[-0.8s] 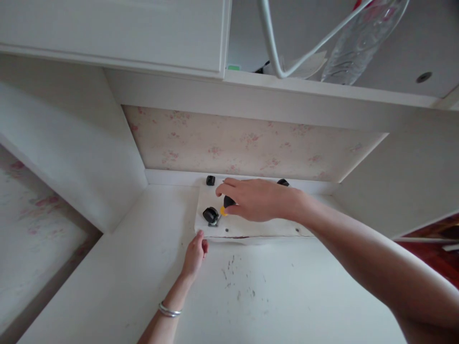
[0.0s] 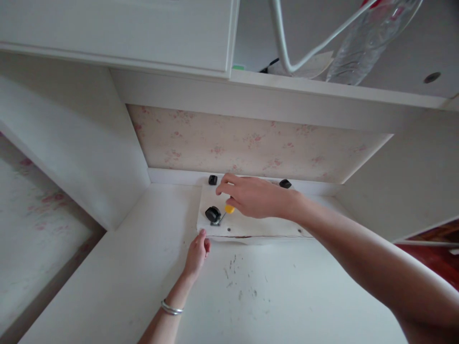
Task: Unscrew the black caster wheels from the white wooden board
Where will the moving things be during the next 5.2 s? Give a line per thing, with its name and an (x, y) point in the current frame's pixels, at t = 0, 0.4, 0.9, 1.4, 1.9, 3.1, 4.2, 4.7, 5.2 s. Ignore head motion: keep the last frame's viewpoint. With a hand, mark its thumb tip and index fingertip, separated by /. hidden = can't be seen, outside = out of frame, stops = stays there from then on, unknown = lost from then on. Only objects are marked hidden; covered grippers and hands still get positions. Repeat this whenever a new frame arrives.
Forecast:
yellow and black screwdriver: (229, 208) (231, 206) (229, 207) (229, 205) (232, 201) (235, 201) (238, 208) (247, 217) (264, 227)
right hand: (228, 199)/(219, 195) (229, 192)/(225, 185) (230, 199)/(220, 193) (231, 198)/(224, 192) (230, 189)/(229, 182) (237, 188)/(232, 185) (243, 198)/(233, 190) (248, 211)/(255, 210) (273, 226)/(272, 229)

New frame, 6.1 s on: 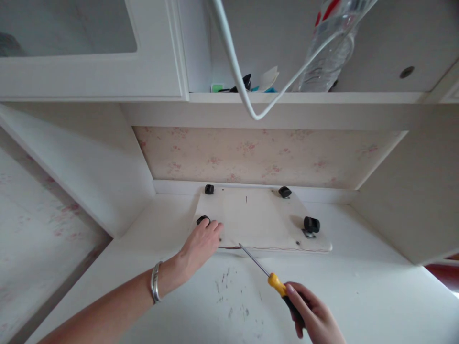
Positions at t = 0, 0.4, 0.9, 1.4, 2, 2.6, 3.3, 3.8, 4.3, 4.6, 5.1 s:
yellow and black screwdriver: (275, 281) (280, 281) (284, 283) (240, 256) (239, 255) (239, 255) (240, 252) (222, 233) (206, 227) (203, 225) (189, 222)
small dark screw: (210, 235) (210, 235) (210, 235) (210, 235) (209, 234) (210, 233) (184, 254) (175, 262) (172, 262) hidden hidden
left hand: (210, 236)/(211, 241) (210, 232)/(211, 237) (199, 238)/(203, 240) (205, 246)/(207, 248) (208, 239)/(209, 237) (208, 238)/(211, 238) (182, 264)/(186, 255) (171, 271)/(178, 262) (170, 271)/(177, 264) (168, 267)/(174, 265) (165, 266)/(170, 263)
right hand: (287, 284)/(282, 291) (294, 286)/(287, 292) (298, 296)/(290, 289) (248, 262)/(246, 258) (246, 261)/(245, 258) (247, 261)/(245, 259) (250, 257)/(252, 252) (227, 230)/(232, 225) (208, 222)/(211, 219) (205, 218)/(207, 216) (189, 213)/(189, 212)

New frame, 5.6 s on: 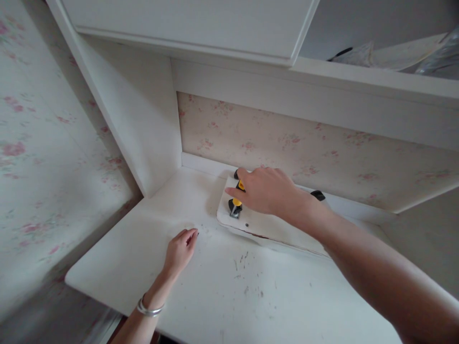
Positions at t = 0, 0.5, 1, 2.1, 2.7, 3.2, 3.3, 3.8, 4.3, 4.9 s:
left hand: (196, 234)/(198, 233) (197, 234)/(199, 233) (197, 235)/(200, 233) (197, 235)/(200, 235) (242, 201)/(244, 196) (248, 203)/(241, 194) stops
right hand: (230, 189)/(242, 182) (234, 192)/(238, 186) (228, 187)/(240, 183) (228, 188)/(239, 183) (249, 192)/(239, 195) (238, 185)/(249, 185) (244, 188)/(245, 187) (238, 185)/(251, 185) (237, 187)/(246, 181) (238, 187)/(244, 180)

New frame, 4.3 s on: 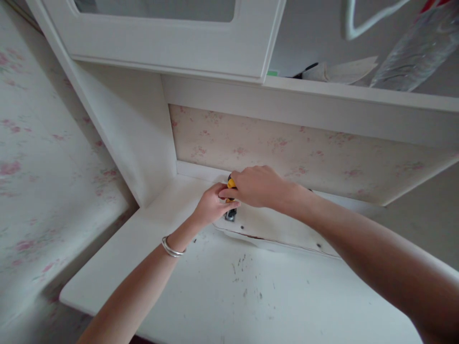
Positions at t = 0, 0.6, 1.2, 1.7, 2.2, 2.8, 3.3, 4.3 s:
yellow and black screwdriver: (231, 197) (231, 199) (232, 202) (231, 200) (232, 202) (232, 204) stops
left hand: (240, 204)/(232, 197) (240, 205)/(234, 197) (241, 206)/(235, 198) (240, 205)/(234, 199) (243, 209)/(237, 198) (242, 208)/(236, 201) (242, 209)/(239, 199) (242, 211)/(239, 205)
right hand: (226, 190)/(236, 184) (228, 191)/(234, 184) (228, 191)/(235, 186) (227, 190)/(237, 185) (227, 197)/(236, 187) (233, 194)/(235, 188) (235, 197)/(235, 189) (242, 201)/(235, 192)

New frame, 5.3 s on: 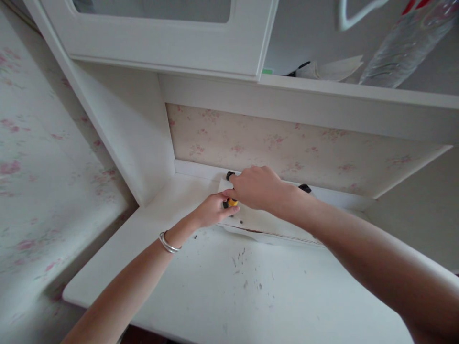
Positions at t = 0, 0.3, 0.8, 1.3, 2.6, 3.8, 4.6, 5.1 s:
yellow and black screwdriver: (232, 202) (233, 198) (231, 199) (232, 200) (249, 243) (245, 254) (269, 226) (269, 216)
small dark screw: hidden hidden hidden hidden (211, 222) (210, 231) (187, 237) (190, 236)
left hand: (238, 207)/(237, 206) (235, 203)/(235, 199) (239, 203)/(237, 201) (241, 209)/(235, 197) (212, 246)/(212, 243) (210, 233)/(211, 231) (186, 239)/(187, 240) (188, 239)/(188, 238)
right hand: (229, 191)/(236, 187) (242, 196)/(230, 194) (236, 193)/(233, 188) (234, 193)/(231, 189) (270, 250)/(263, 252) (267, 258)/(260, 270) (292, 231)/(289, 230) (290, 221)/(288, 219)

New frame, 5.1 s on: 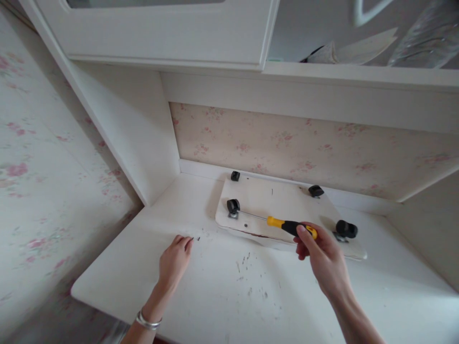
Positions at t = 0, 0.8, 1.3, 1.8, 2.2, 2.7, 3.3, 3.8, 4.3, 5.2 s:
yellow and black screwdriver: (275, 222) (271, 208) (269, 207) (268, 205) (266, 204) (255, 201) (251, 196) stops
left hand: (190, 241)/(191, 241) (239, 236)/(239, 225) (236, 236)/(239, 224) (230, 233)/(239, 225) stops
right hand: (299, 229)/(298, 225) (290, 202)/(288, 203) (286, 199)/(285, 202) (284, 195)/(284, 199) (279, 193)/(281, 198) (263, 189)/(269, 192) (253, 184)/(261, 184) (249, 178)/(258, 177) (248, 178)/(257, 179) (249, 175)/(252, 173)

